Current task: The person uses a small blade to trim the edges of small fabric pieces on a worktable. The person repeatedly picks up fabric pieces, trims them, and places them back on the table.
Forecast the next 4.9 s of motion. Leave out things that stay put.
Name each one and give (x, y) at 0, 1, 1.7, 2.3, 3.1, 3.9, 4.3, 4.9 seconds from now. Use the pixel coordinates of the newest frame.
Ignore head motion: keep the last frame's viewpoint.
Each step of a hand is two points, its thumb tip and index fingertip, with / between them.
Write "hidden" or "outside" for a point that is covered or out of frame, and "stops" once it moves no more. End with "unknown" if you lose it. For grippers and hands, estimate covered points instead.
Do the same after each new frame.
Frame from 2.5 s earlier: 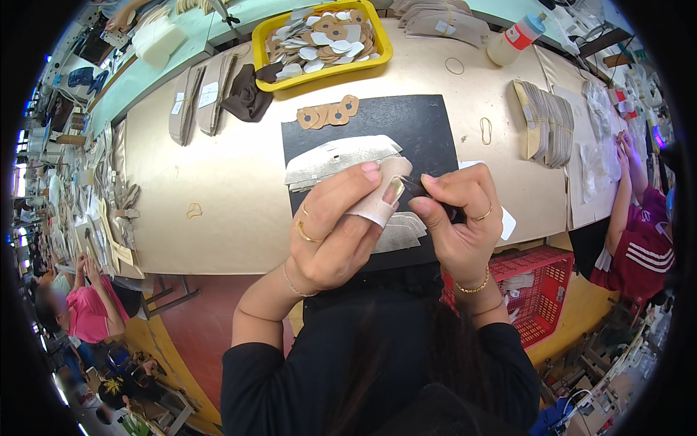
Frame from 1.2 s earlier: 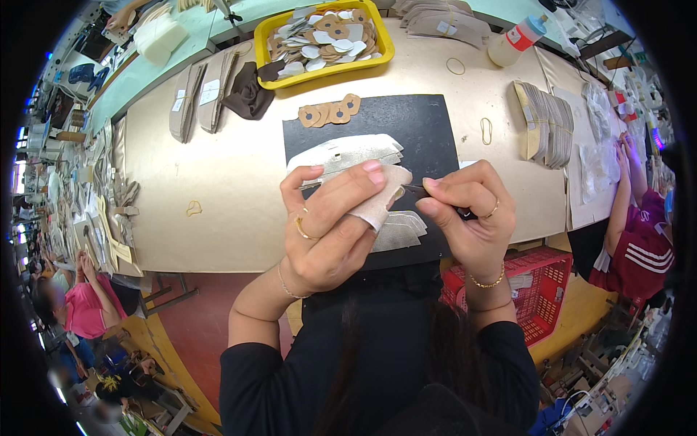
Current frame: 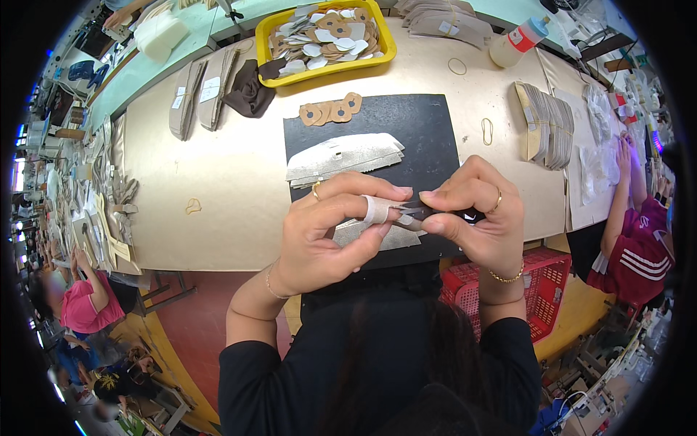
small black thread snips: (427, 210) (426, 212) (446, 209) (427, 220) (429, 224) (428, 227) stops
beige fabric piece with slot: (387, 211) (391, 217) (401, 223) (395, 251) (383, 262) stops
left hand: (381, 226)/(392, 220) (384, 230)/(397, 220) (391, 239)/(403, 227) (388, 251)/(397, 231) (375, 253)/(396, 233) (387, 250)/(402, 235) (387, 243)/(401, 250) (392, 245)/(407, 252)
right hand: (419, 224)/(426, 202) (419, 226)/(426, 207) (429, 221)/(434, 200) (419, 239)/(421, 209) (421, 241)/(433, 216) (423, 237)/(441, 221) stops

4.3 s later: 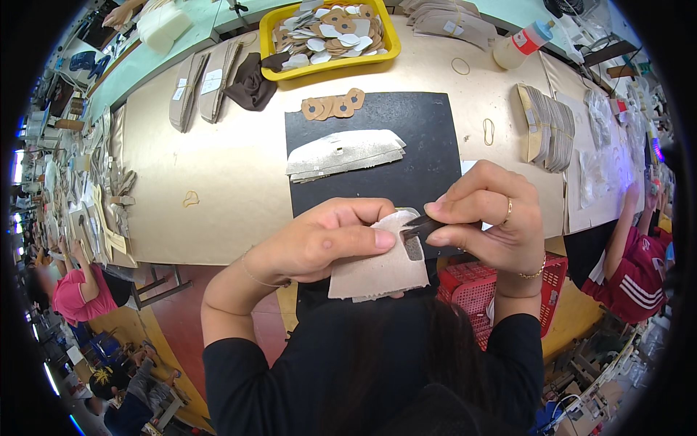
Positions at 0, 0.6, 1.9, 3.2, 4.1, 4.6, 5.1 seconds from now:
small black thread snips: (431, 227) (432, 228) (427, 243) (455, 177) (447, 179) (471, 187) (441, 211)
beige fabric piece with slot: (381, 262) (382, 261) (379, 278) (382, 228) stops
beige fabric piece with slot: (345, 149) (345, 149) (345, 149) (345, 149) (371, 166) (396, 158) (383, 183)
left hand: (389, 239)/(402, 246) (394, 241)/(408, 249) (396, 258)/(415, 261) (367, 236)/(355, 225) (355, 182)/(353, 174) (359, 174)/(366, 160) (382, 185)/(388, 159)
right hand: (426, 235)/(445, 218) (429, 236)/(442, 216) (429, 256)/(432, 231) (437, 181)/(446, 164) (419, 180)/(433, 147) (433, 177)/(440, 166) (408, 238)/(420, 185)

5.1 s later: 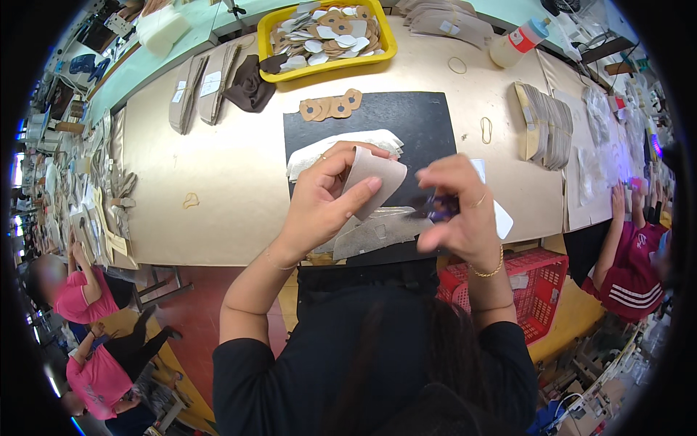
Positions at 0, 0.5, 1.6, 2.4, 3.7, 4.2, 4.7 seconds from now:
small black thread snips: (438, 208) (431, 196) (421, 188) (420, 182) (445, 177) (440, 180) (413, 194)
beige fabric piece with slot: (377, 179) (377, 187) (354, 199) (361, 184) (347, 185) (335, 178) (359, 192)
left hand: (378, 184)/(384, 158) (381, 205)/(395, 183) (383, 211)/(389, 194) (380, 193)/(385, 179) (392, 195)/(396, 187) (377, 194)/(383, 175) (365, 207)/(381, 198)
right hand: (405, 235)/(416, 183) (412, 207)/(415, 176) (411, 197)/(414, 178) (404, 193)/(417, 170) (430, 174)/(436, 166) (421, 183)/(428, 169) (403, 206)/(409, 181)

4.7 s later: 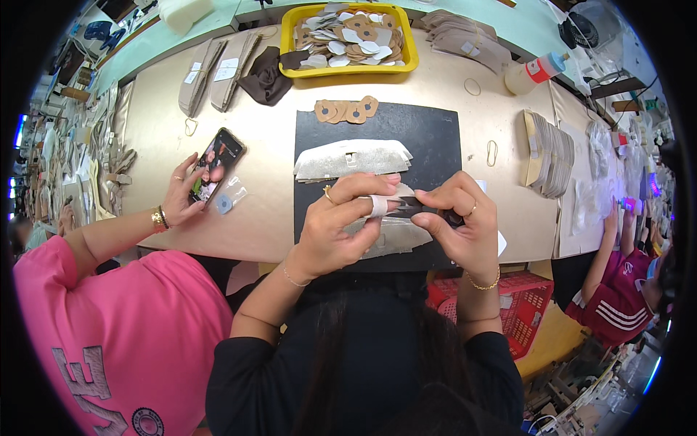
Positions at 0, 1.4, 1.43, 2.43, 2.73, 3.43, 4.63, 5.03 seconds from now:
small black thread snips: (423, 208) (425, 219) (423, 219) (426, 215) (420, 222) (417, 223) (461, 209) (458, 207)
beige fabric piece with slot: (387, 203) (388, 218) (388, 218) (392, 239) (393, 246) (388, 253) (379, 238) (374, 238)
left hand: (373, 215)/(391, 209) (371, 227)/(391, 223) (371, 228)/(391, 223) (379, 245)/(391, 226) (381, 252)/(397, 233) (374, 247)/(397, 235) (367, 237)/(363, 222) (345, 168)/(341, 145)
right hand: (411, 219)/(420, 195) (413, 229)/(418, 209) (413, 229)/(419, 210) (416, 227)/(418, 205) (415, 234)/(416, 212) (414, 238)/(421, 219) (440, 217)/(450, 192) (438, 219)/(447, 193)

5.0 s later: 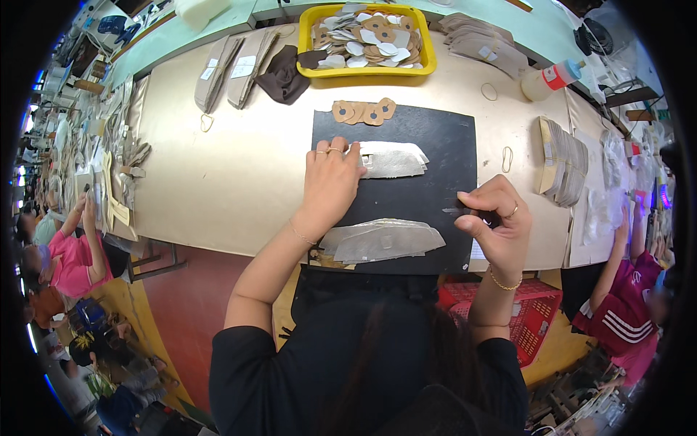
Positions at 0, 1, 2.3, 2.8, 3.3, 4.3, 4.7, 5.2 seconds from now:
small black thread snips: (473, 214) (482, 207) (454, 229) (435, 213) (437, 211) (436, 211) (435, 210) (470, 204)
beige fabric piece with slot: (369, 159) (390, 201) (403, 188) (412, 216) (409, 213) (410, 209) (409, 210) (418, 203)
left hand: (361, 169)/(357, 146) (371, 205)/(377, 196) (390, 197)/(401, 187) (402, 225)/(409, 221) (401, 221)/(409, 217) (405, 225)/(408, 218) (405, 226)/(408, 220) (409, 223)/(410, 210)
right hand: (452, 224)/(462, 198) (461, 210)/(471, 190) (426, 253)/(426, 222) (422, 229)/(427, 198) (424, 222)/(434, 205) (425, 220)/(432, 201) (426, 220)/(432, 205) (437, 200)/(445, 188)

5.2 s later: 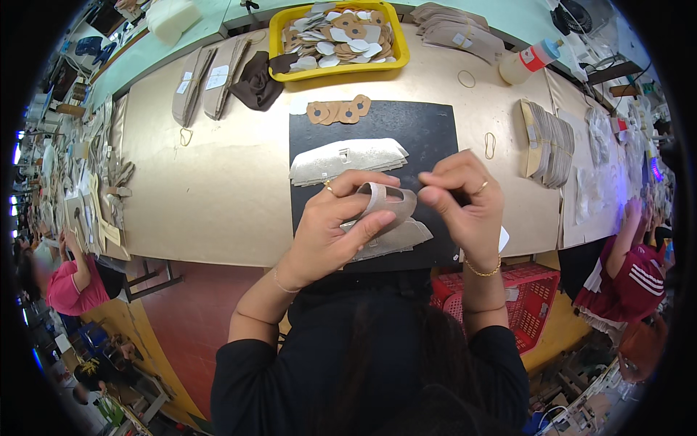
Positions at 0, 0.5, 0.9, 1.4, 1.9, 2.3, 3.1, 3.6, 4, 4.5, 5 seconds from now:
small black thread snips: (452, 195) (413, 193) (414, 190) (419, 194) (425, 201) (423, 211) (417, 216) (415, 216) (439, 213) (414, 223) (413, 227)
beige fabric piece with slot: (387, 201) (374, 191) (376, 190) (380, 191) (380, 192) (375, 206) (379, 219) (381, 220) (383, 226) (385, 255) (375, 264)
left hand: (390, 220)/(391, 206) (377, 202)/(379, 183) (380, 198)/(380, 182) (373, 202)/(381, 194) (370, 205)/(371, 212) (371, 221)/(380, 216) (373, 235)/(384, 229) (373, 239)/(384, 231) (379, 242)/(385, 230) (372, 255)/(387, 245) (371, 254)/(377, 246)
right hand: (417, 194)/(424, 181) (394, 206)/(412, 181) (401, 198)/(415, 187) (403, 201)/(416, 184) (409, 207)/(421, 192) (411, 220)/(420, 202) (407, 227)/(413, 210) (410, 227)/(416, 210) (417, 224)/(424, 205) (407, 239)/(412, 216) (410, 241)/(420, 220)

